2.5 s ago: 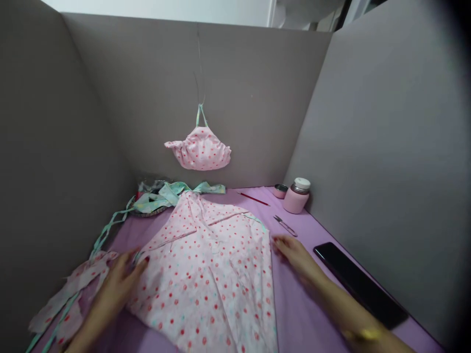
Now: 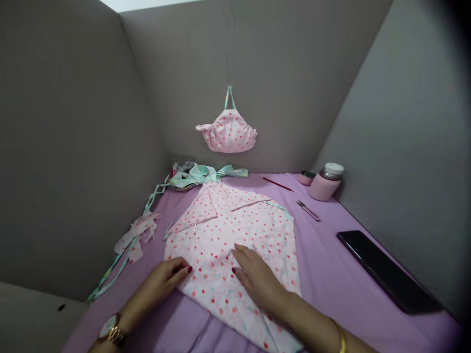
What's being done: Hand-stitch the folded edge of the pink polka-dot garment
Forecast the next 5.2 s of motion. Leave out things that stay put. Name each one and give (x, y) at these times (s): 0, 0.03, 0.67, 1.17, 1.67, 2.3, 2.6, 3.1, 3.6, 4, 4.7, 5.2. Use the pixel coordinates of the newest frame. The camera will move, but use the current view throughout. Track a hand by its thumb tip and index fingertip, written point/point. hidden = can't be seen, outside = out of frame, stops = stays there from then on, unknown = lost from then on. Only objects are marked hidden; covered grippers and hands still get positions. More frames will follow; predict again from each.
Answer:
left hand: (192, 266)/(189, 275) (191, 266)/(189, 276) (187, 267)/(189, 267) (189, 262)/(186, 264) (223, 250)/(219, 258) (227, 255)/(227, 253) (246, 313)/(257, 295) (202, 287)/(213, 260) (211, 274)/(215, 254) (204, 283)/(204, 255) (256, 286)/(259, 262) (266, 299)/(267, 273)
right hand: (238, 270)/(231, 252) (237, 266)/(231, 248) (275, 344)/(272, 347) (280, 349)/outside (278, 351)/outside (281, 341)/(277, 344) (234, 316)/(234, 275) (223, 333)/(226, 283) (214, 300)/(219, 260) (214, 295)/(220, 254) (296, 305)/(289, 266) outside/(278, 340)

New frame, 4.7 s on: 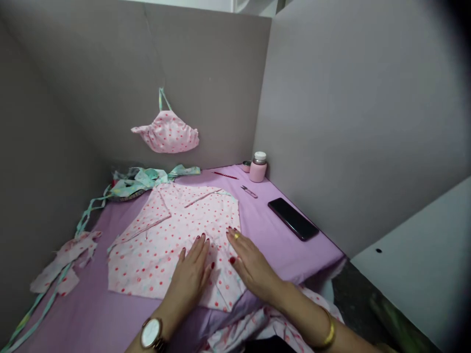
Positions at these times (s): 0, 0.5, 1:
left hand: (207, 261)/(209, 241) (216, 269)/(217, 248) (231, 287)/(232, 259)
right hand: (231, 260)/(228, 235) (240, 327)/(224, 293) (234, 256)/(232, 230)

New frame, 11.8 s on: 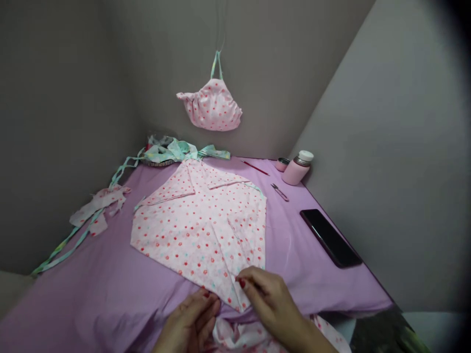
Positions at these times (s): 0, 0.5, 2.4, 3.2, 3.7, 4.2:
sewing needle with white thread: (235, 278) (234, 290) (234, 275) stops
left hand: (210, 293)/(209, 289) (226, 279)/(220, 284) (235, 270)/(230, 274) (237, 271)/(230, 279) (236, 270)/(232, 278) (235, 268)/(233, 270)
right hand: (246, 279)/(239, 285) (244, 293)/(237, 300) (247, 277)/(234, 277) (249, 278)/(237, 282) (245, 278)/(238, 287) (247, 276)/(233, 276)

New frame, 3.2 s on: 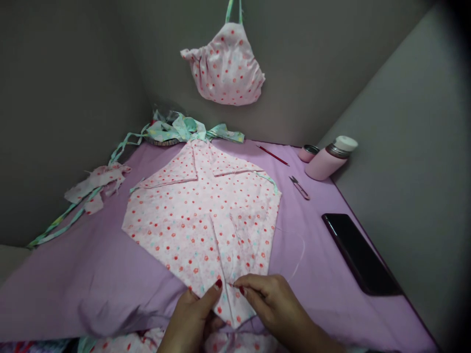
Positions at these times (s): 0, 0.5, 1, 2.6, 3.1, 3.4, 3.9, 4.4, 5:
sewing needle with white thread: (230, 285) (230, 285) (229, 285) hidden (232, 258) (238, 274) (223, 286) (222, 284) (221, 283)
left hand: (229, 282)/(221, 287) (228, 281)/(224, 287) (227, 278)/(226, 276) (229, 284)/(223, 290) (225, 285)/(223, 279) (212, 272)/(211, 261) (214, 275)/(213, 268) (214, 277)/(212, 267) (216, 277)/(215, 272)
right hand: (244, 289)/(229, 290) (240, 289)/(229, 297) (242, 287)/(225, 284) (227, 282)/(221, 286) (262, 262)/(257, 266) (245, 268)/(242, 271) (232, 294)/(222, 299) (232, 290)/(226, 305) (228, 288)/(220, 295)

